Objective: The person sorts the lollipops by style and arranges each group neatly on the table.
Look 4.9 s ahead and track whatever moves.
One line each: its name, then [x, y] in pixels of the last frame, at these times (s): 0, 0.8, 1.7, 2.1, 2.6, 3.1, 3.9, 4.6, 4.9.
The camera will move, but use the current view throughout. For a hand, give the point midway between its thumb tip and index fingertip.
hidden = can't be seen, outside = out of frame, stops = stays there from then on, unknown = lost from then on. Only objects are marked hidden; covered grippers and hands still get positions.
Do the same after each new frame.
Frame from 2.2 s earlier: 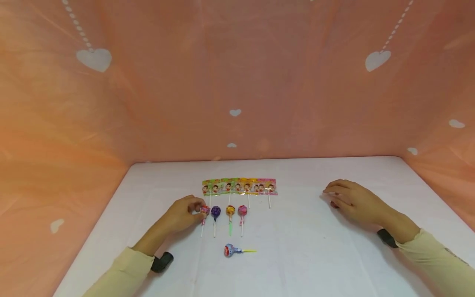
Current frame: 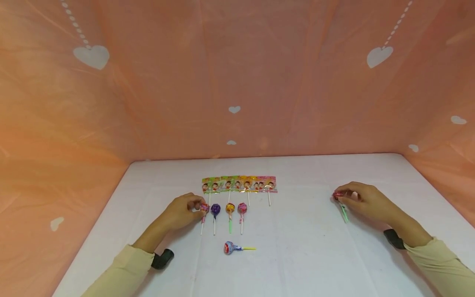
red lollipop with green stick: [341, 204] [327, 205] [296, 208] [286, 209] [280, 213] [276, 212] [274, 211] stops
right hand: [335, 198] [321, 199] [291, 202] [283, 203] [276, 206] [273, 206] [270, 204] stops

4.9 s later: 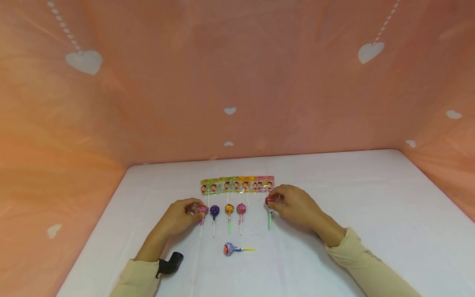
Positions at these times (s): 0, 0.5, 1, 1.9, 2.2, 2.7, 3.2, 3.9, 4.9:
red lollipop with green stick: [269, 210] [268, 211] [258, 214] stops
blue lollipop with yellow stick: [235, 249] [235, 249] [235, 249] [235, 249] [235, 249] [235, 249] [235, 249] [237, 252] [247, 245]
right hand: [266, 203] [264, 203] [255, 206] [250, 209] [250, 207] [241, 215] [224, 249] [227, 250] [238, 240]

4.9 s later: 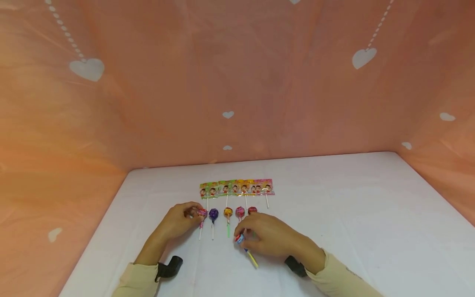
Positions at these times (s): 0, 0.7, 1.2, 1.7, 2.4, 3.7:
blue lollipop with yellow stick: [244, 247] [246, 244] [252, 230] [258, 220] [263, 217] [264, 218]
right hand: [235, 242] [238, 239] [245, 223] [254, 212] [259, 211] [265, 205]

